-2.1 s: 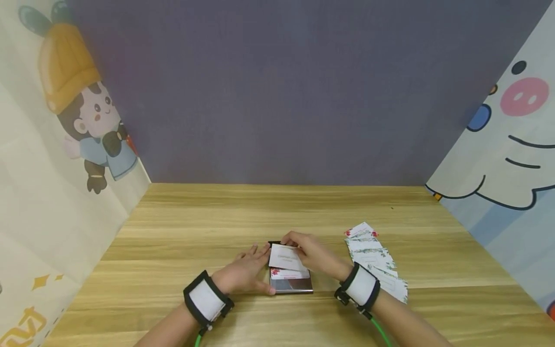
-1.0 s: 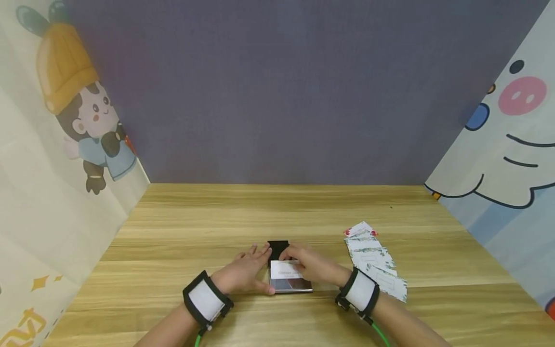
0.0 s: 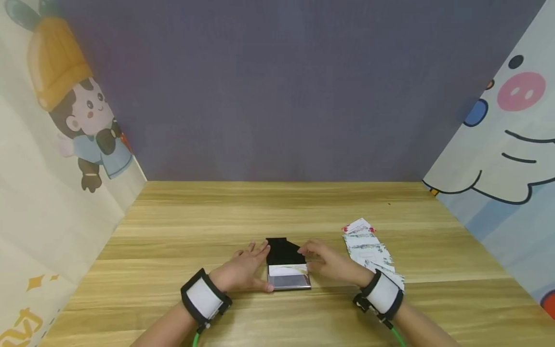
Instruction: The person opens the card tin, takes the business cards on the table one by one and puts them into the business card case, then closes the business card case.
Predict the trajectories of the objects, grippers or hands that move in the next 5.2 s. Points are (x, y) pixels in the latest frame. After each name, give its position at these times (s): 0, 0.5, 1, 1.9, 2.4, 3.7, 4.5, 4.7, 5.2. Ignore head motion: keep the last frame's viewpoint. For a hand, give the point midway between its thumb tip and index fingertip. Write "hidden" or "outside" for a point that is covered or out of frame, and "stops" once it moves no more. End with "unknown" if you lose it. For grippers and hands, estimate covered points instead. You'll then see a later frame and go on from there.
white business card with leafy border: (390, 278) (390, 278) (390, 278) (385, 279) (383, 277) (331, 256) (290, 255) (286, 255) (287, 261)
right hand: (305, 262) (350, 264) (375, 273) (386, 280) (384, 277) (334, 248) (296, 245) (291, 246) (289, 252)

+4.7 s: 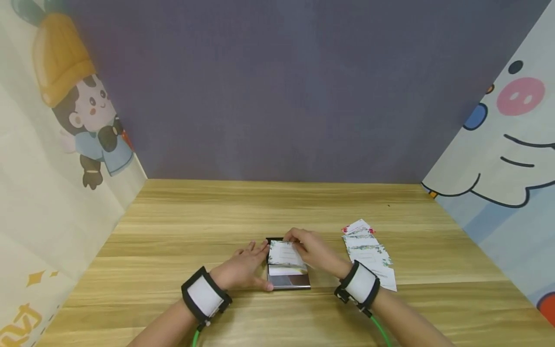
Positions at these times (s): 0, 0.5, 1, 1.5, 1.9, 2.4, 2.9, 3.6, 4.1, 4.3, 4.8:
white business card with leafy border: (287, 254) (287, 261) (286, 266) stops
white business card with yellow curve: (382, 279) (382, 279) (382, 279) (382, 279) (382, 279) hidden hidden (377, 273) (375, 271) stops
right hand: (292, 246) (290, 252) (288, 261) (289, 267) (290, 268) (310, 260) (348, 265) (376, 278) stops

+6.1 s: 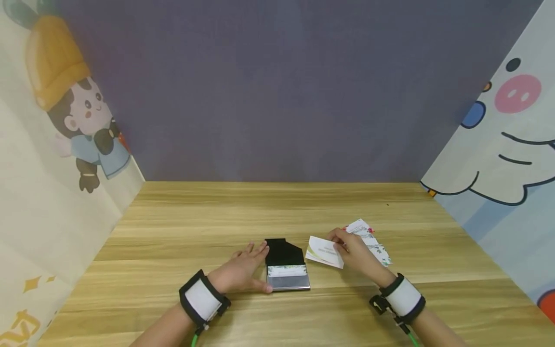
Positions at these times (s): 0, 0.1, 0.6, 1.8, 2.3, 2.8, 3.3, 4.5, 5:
white business card with yellow curve: (325, 253) (319, 250) (296, 251) (287, 263) (286, 269) stops
right hand: (334, 245) (329, 244) (304, 244) (293, 254) (292, 265) (292, 270) (297, 265) (367, 260) (373, 262)

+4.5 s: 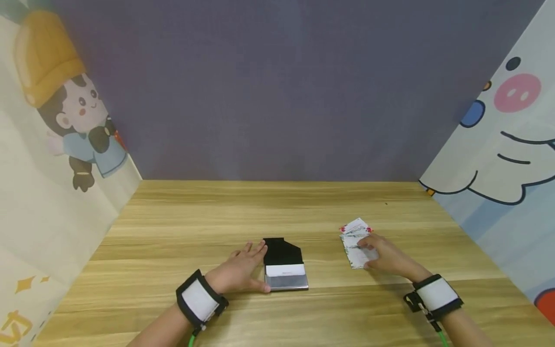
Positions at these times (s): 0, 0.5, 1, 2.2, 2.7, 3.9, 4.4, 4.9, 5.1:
white business card with leafy border: (366, 257) (367, 257) (366, 256) (339, 249) (309, 245) (286, 262) (284, 269) stops
right hand: (366, 260) (371, 261) (373, 260) (346, 244) (317, 240) (291, 254) (290, 266) stops

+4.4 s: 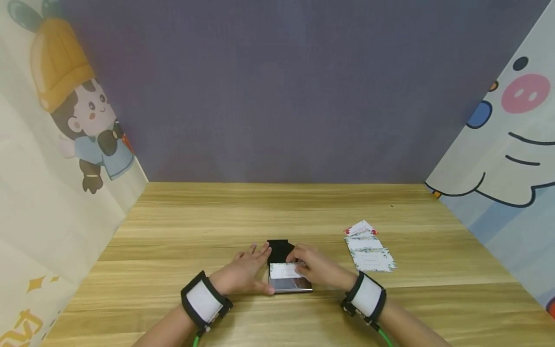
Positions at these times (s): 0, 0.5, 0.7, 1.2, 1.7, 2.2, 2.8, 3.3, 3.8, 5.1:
white business card with leafy border: (374, 261) (374, 261) (374, 261) (374, 261) (374, 261) (374, 261) (371, 259) (370, 259) (362, 255) (301, 251)
right hand: (293, 268) (293, 272) (296, 269) (330, 257) (360, 257) (373, 260) (379, 265) (377, 261) (371, 249) (313, 243)

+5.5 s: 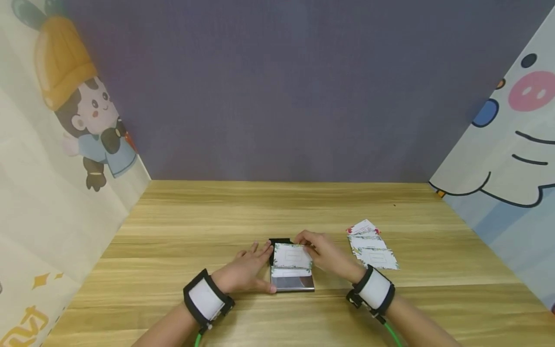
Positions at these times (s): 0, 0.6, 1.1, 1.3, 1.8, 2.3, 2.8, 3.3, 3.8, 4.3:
white business card with leafy border: (292, 256) (291, 263) (291, 267) stops
right hand: (302, 247) (299, 253) (298, 261) (298, 265) (299, 271) (302, 264) (330, 257) (360, 258) (378, 262) (383, 263)

